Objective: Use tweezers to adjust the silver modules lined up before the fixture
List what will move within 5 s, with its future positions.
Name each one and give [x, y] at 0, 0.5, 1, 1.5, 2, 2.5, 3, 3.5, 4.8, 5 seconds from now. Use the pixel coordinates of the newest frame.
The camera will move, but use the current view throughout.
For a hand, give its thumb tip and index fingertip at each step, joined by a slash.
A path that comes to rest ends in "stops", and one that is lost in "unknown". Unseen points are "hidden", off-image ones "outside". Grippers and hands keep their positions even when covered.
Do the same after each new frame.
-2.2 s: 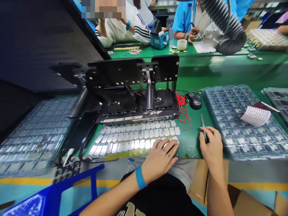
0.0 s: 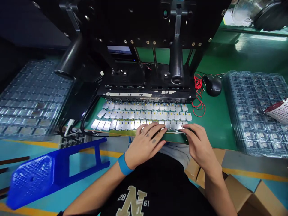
metal tweezers: [184, 133] [203, 133] [202, 136] [204, 137] [203, 138] [202, 140] [202, 140] [203, 142] [185, 121] [180, 120]
left hand: [164, 139]/[166, 129] [160, 141]/[163, 132] [171, 144]/[174, 138] [170, 143]/[175, 138] [171, 144]/[174, 138] [170, 144]/[174, 138] [170, 144]/[174, 138] [170, 144]/[174, 138] [157, 138]/[160, 131] [157, 137]/[160, 131]
right hand: [191, 137]/[182, 130] [189, 134]/[195, 131] [187, 136]/[193, 133] [187, 136]/[194, 135] [186, 137]/[194, 136] [186, 138]/[193, 137] [186, 138]/[193, 137] [185, 139]/[193, 137] [172, 121]/[185, 120] [167, 120]/[179, 119]

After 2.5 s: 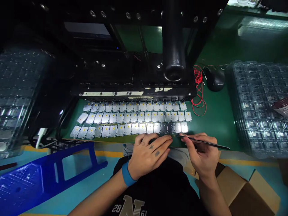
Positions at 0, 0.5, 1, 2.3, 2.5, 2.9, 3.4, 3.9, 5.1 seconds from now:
metal tweezers: [204, 142] [204, 143] [205, 144] [185, 125] [179, 122] [177, 122] [176, 124] [208, 145] [196, 129]
left hand: [168, 147]/[172, 141] [168, 147]/[172, 140] [168, 147]/[172, 141] [153, 142]/[156, 134] [154, 141]/[157, 133] [154, 140]/[157, 133] [153, 140]/[156, 134] [149, 142]/[154, 134] [158, 141]/[161, 134]
right hand: [186, 140]/[193, 139] [185, 140]/[194, 140] [185, 141]/[194, 140] [169, 123]/[185, 123] [164, 123]/[178, 121] [163, 122]/[177, 120] [162, 126]/[176, 123] [189, 142]/[207, 143] [177, 127]/[194, 128]

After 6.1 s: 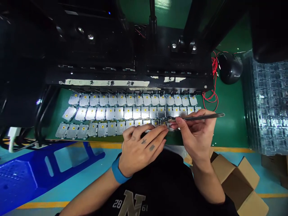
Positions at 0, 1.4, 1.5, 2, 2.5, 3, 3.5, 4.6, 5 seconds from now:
metal tweezers: [196, 118] [198, 133] [213, 138] [217, 140] [211, 141] [214, 140] [203, 119] [203, 118] [221, 142]
left hand: [164, 137]/[167, 130] [159, 132]/[165, 127] [158, 133]/[164, 128] [163, 137]/[167, 129] [168, 135]/[171, 127] [168, 135]/[172, 127] [171, 136]/[174, 129] stops
right hand: [177, 119]/[194, 117] [180, 130]/[198, 131] [189, 134]/[213, 134] [195, 138]/[215, 139] [190, 138]/[208, 139] [195, 135]/[215, 138] [187, 117]/[205, 117] [186, 117]/[202, 116] [196, 135]/[222, 140]

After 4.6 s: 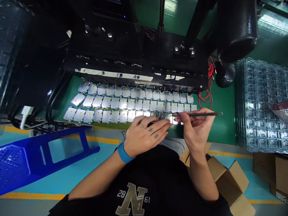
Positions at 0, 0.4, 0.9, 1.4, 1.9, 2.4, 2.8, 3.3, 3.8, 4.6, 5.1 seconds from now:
metal tweezers: [197, 115] [210, 135] [204, 135] [203, 135] [212, 128] [204, 113] [204, 113] [204, 113] [206, 115] [203, 135] [203, 135]
left hand: [166, 129]/[170, 123] [166, 130]/[171, 124] [167, 131]/[173, 122] [170, 129]/[176, 122] [170, 129]/[176, 122] [171, 130]/[176, 125] [170, 130]/[175, 125] [170, 130]/[176, 124] [170, 130]/[176, 124] [166, 130]/[170, 128] [166, 130]/[170, 129]
right hand: [182, 113]/[197, 112] [190, 128]/[211, 133] [186, 132]/[202, 133] [185, 132]/[201, 134] [195, 122]/[214, 125] [189, 112]/[205, 113] [189, 112]/[205, 112] [188, 112]/[203, 112] [192, 115]/[209, 116] [183, 134]/[199, 133] [184, 133]/[200, 133]

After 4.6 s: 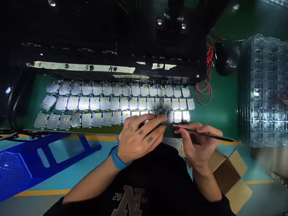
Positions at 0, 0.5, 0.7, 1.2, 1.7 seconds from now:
metal tweezers: [202, 133] [202, 133] [201, 133] [200, 132] [227, 134]
right hand: [180, 132]/[197, 132] [180, 132]/[198, 132] [181, 131]/[197, 131] [181, 132]/[197, 131] [202, 131]/[228, 134]

